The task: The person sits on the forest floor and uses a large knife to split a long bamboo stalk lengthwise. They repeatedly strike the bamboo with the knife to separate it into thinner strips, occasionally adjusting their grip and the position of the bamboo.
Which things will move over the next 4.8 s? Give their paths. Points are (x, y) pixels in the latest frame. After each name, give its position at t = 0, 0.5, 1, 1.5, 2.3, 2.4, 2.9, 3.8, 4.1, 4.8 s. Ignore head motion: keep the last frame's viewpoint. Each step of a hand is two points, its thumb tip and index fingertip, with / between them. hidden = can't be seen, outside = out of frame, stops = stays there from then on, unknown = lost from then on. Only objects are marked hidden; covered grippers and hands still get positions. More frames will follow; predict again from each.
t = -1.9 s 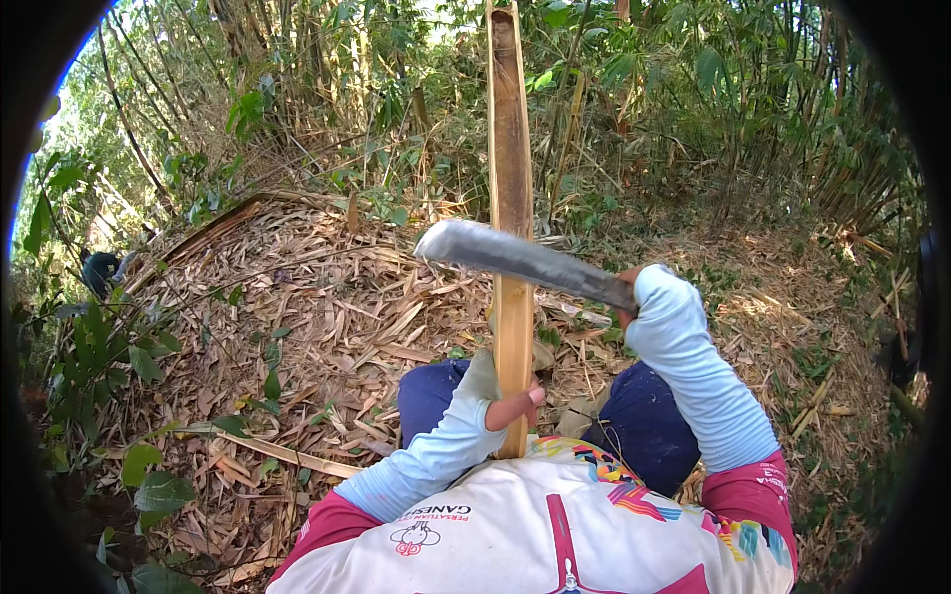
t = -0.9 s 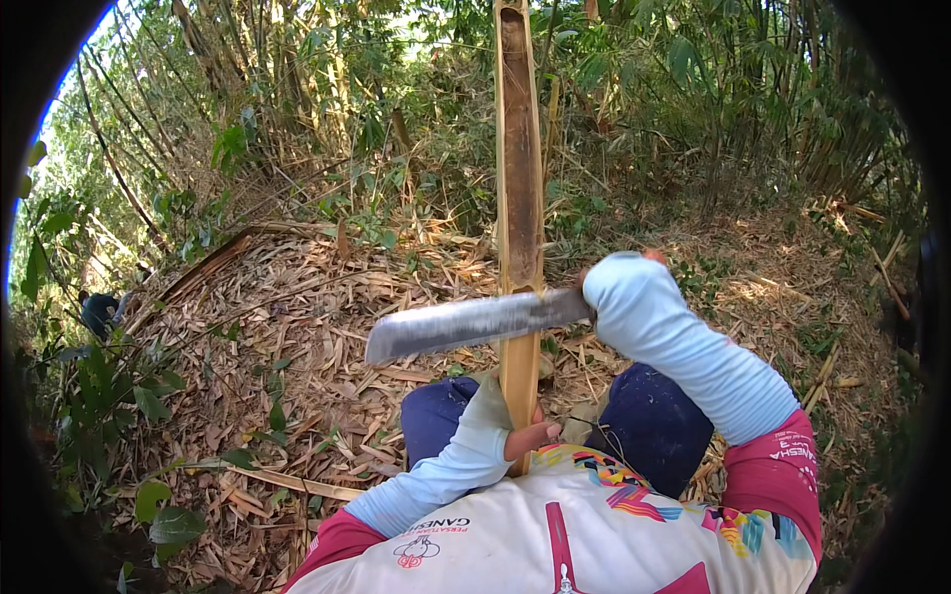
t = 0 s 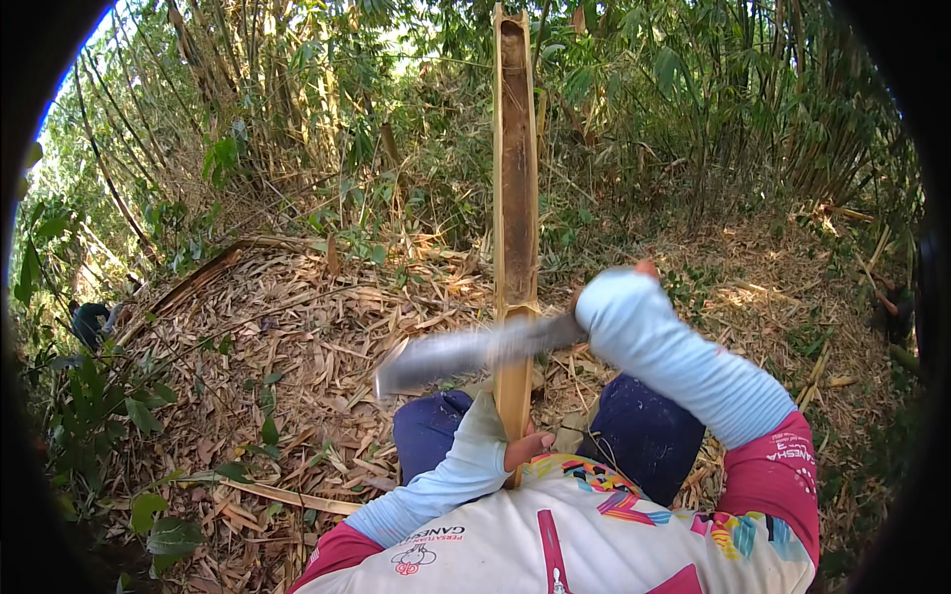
split bamboo stalk: (516, 264) (537, 260) (586, 259) (524, 243) (517, 254) (521, 255) (515, 257) (525, 268) stops
large machete knife: (502, 343) (510, 344) (619, 98) (649, 156) (683, 251) (634, 218) (510, 305) (498, 335) (498, 316) (497, 337)
left hand: (553, 438)/(530, 413) (560, 444)/(531, 411) (564, 453)/(541, 418) (539, 427)/(527, 393) (541, 418)/(528, 387) (543, 420)/(529, 389) (544, 427)/(523, 400) (556, 442)/(525, 394) (556, 440)/(523, 392) (557, 434)/(521, 381)
right hand: (611, 325)/(611, 317) (625, 295)/(623, 291) (690, 158)/(688, 153) (713, 322)/(715, 320) (667, 284)/(677, 277) (648, 290)/(659, 278) (624, 293)/(619, 285) (600, 337)/(595, 328) (597, 323)/(598, 319) (581, 340)/(596, 339)

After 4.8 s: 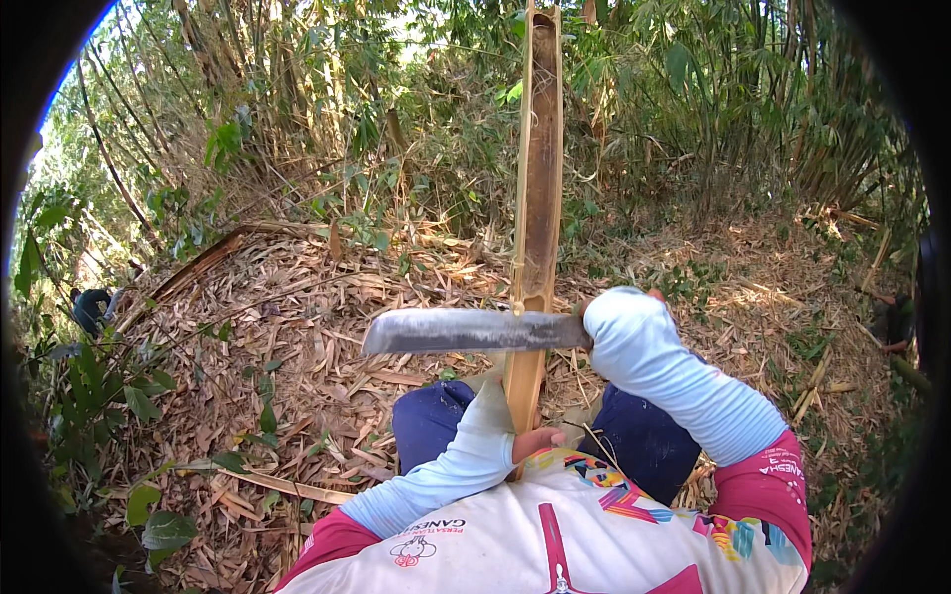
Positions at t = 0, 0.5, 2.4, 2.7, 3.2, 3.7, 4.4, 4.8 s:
split bamboo stalk: (535, 261) (551, 293) (582, 230) (575, 204) (533, 212) (548, 230) (551, 216) (424, 163)
large machete knife: (498, 331) (533, 256) (746, 165) (708, 159) (613, 196) (592, 205) (607, 200) (584, 212)
left hand: (557, 431)/(521, 377) (569, 446)/(518, 396) (562, 430)/(537, 374) (543, 375)/(523, 339) (537, 346)/(533, 332) (541, 422)/(542, 385) (559, 396)/(548, 354) (523, 275)/(490, 262)
right hand: (583, 337)/(598, 335) (617, 313)/(620, 306) (687, 204)/(689, 195) (645, 217)/(649, 201) (566, 294)/(566, 274) (555, 309)/(544, 278) (562, 297)/(557, 249) (550, 315)/(548, 279)

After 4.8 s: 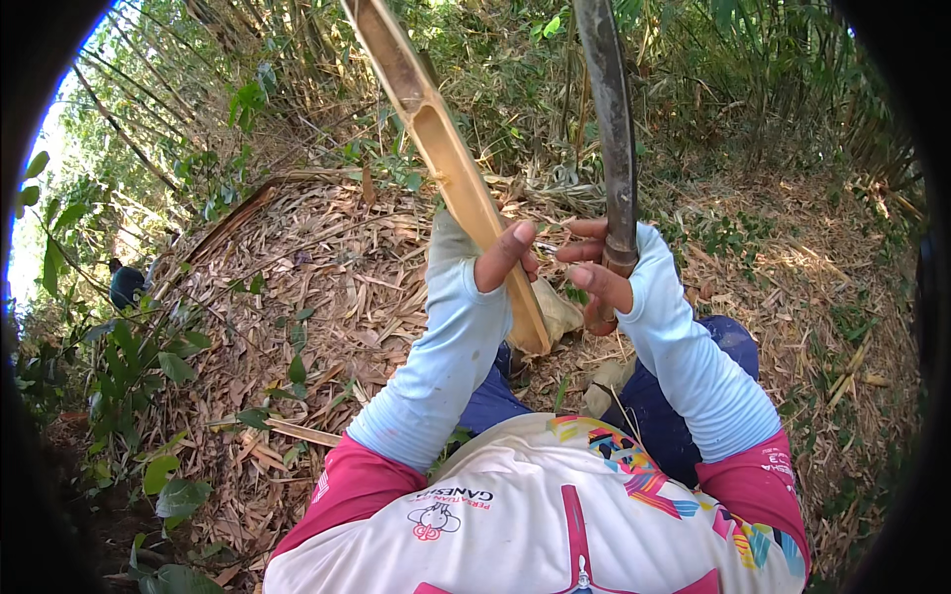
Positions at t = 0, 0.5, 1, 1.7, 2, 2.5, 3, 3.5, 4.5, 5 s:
split bamboo stalk: (416, 97) (397, 76) (504, 43) (538, 89) (541, 116) (553, 114) (503, 163) (487, 249) (537, 232) (523, 207)
large machete knife: (618, 148) (573, 179) (595, 188) (622, 160) (613, 185) (631, 175) (628, 202) (691, 154) (565, 179) (473, 251)
left hand: (539, 224)/(505, 206) (544, 227)/(490, 206) (550, 239)/(512, 183) unknown
right hand: (573, 272)/(577, 227) (533, 320)/(548, 279) (539, 310)/(553, 292) (552, 281)/(559, 267) (561, 284)/(572, 269) (577, 279)/(584, 264) (614, 333)/(614, 302) (719, 272)/(716, 241) (659, 249)/(664, 222) (608, 268)/(603, 251)

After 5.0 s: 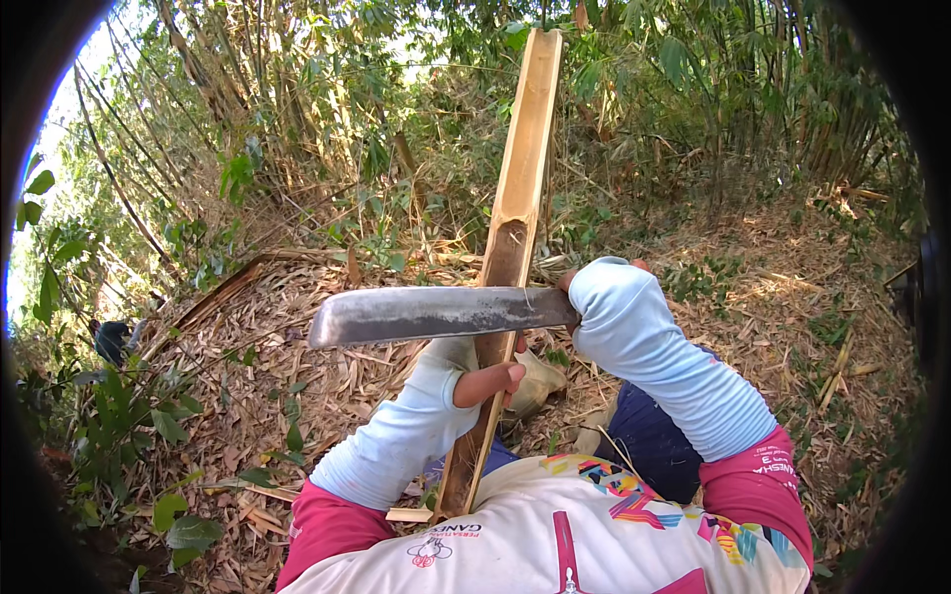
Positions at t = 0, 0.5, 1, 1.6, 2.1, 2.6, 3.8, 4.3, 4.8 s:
split bamboo stalk: (507, 270) (500, 270) (512, 269) (531, 278) (547, 276) (552, 273) (536, 266) (521, 268) (516, 265)
large machete knife: (468, 310) (455, 357) (459, 338) (520, 180) (507, 278) (541, 193) (559, 195) (496, 358) (494, 360)
left hand: (521, 369)/(515, 326) (519, 375)/(507, 327) (532, 379)/(514, 326) (545, 390)/(523, 311) (555, 391)/(532, 306) (554, 395)/(535, 318) (531, 389)/(531, 320) (517, 378)/(533, 347) (526, 367)/(512, 310)
right hand: (578, 312)/(572, 299) (569, 332)/(565, 323) (577, 333)/(574, 327) (633, 239)/(629, 223) (628, 273)/(625, 252) (658, 240)/(650, 224) (662, 252)/(660, 220) (603, 338)/(604, 326) (600, 330)/(600, 319)

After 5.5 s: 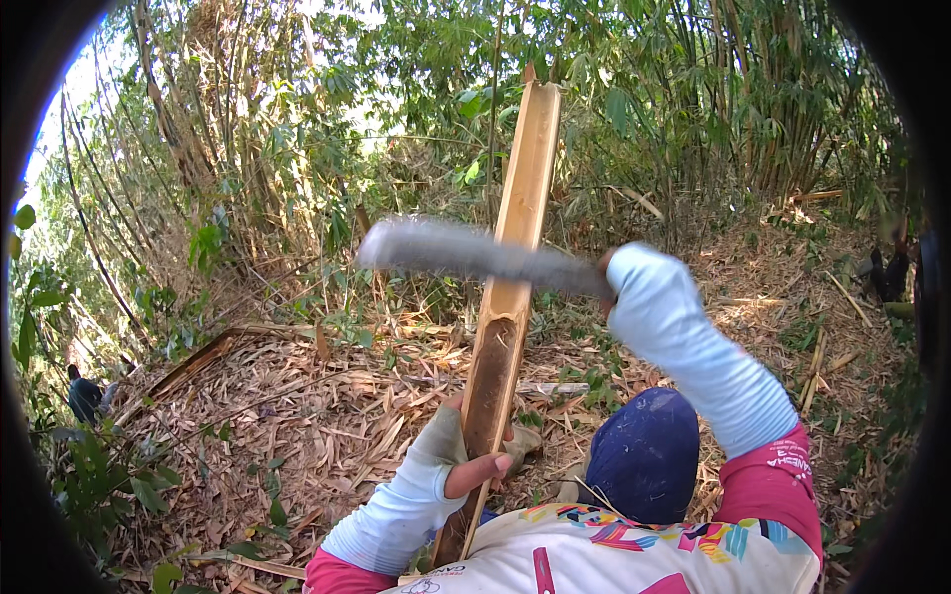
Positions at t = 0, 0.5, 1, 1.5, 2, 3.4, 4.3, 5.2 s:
split bamboo stalk: (496, 349) (506, 362) (522, 362) (520, 349) (506, 364) (502, 351) (512, 357) (511, 356)
large machete knife: (505, 261) (491, 318) (647, 103) (563, 244) (502, 303) (460, 392) (477, 280) (475, 350)
left hand: (512, 461)/(492, 395) (518, 473)/(496, 404) (527, 481)/(509, 419) (495, 467)/(499, 399) (513, 464)/(514, 407) (504, 470)/(503, 411) (516, 476)/(504, 411) (507, 474)/(501, 403)
right hand: (607, 290)/(611, 282) (606, 326)/(606, 316) (658, 185)/(666, 184) (623, 295)/(633, 284) (594, 336)/(593, 313) (581, 379)/(573, 364) (595, 319)/(589, 310) (592, 367)/(586, 343)

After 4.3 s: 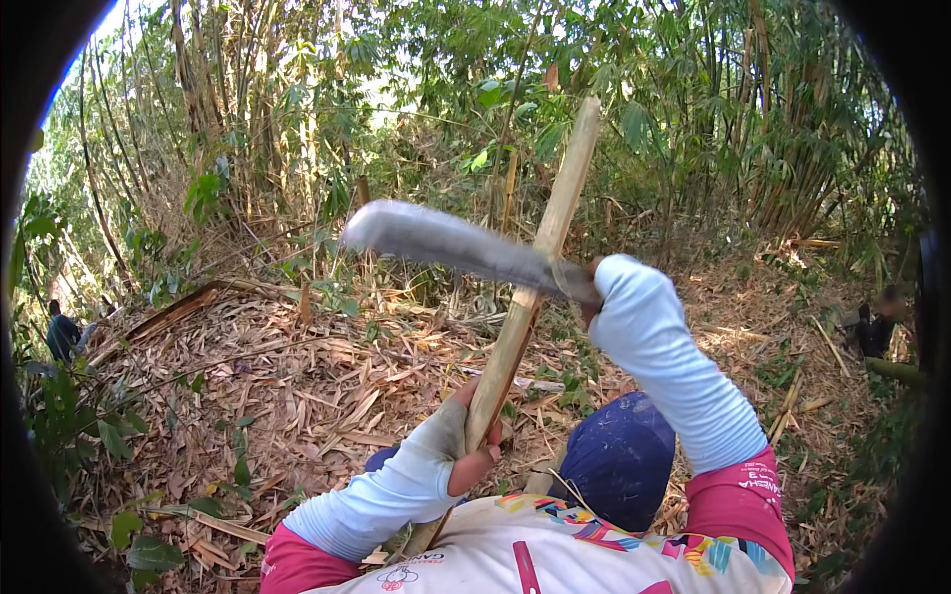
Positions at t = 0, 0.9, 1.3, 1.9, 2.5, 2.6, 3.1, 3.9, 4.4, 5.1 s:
split bamboo stalk: (513, 334) (510, 335) (520, 329) (526, 340) (534, 335) (537, 329) (469, 291) (421, 254) (370, 266) (362, 306)
large machete knife: (487, 255) (472, 325) (478, 338) (574, 151) (651, 293) (650, 289) (645, 273) (632, 234) (495, 312) (534, 296)
left hand: (503, 453)/(496, 388) (492, 451)/(493, 380) (493, 453)/(491, 382) (504, 457)/(502, 391) (504, 459)/(507, 396) (506, 455)/(510, 396) (444, 397)/(473, 335) (446, 342)/(441, 290) (421, 314)/(400, 288) (431, 303)/(394, 305)
right hand: (596, 311)/(591, 301) (584, 358)/(580, 334) (591, 340)/(584, 324) (649, 223)/(648, 220) (671, 343)/(677, 340) (660, 377)/(668, 374) (654, 411)/(673, 399) (621, 309)/(640, 264) (496, 397)/(516, 348) (509, 375)/(537, 331)

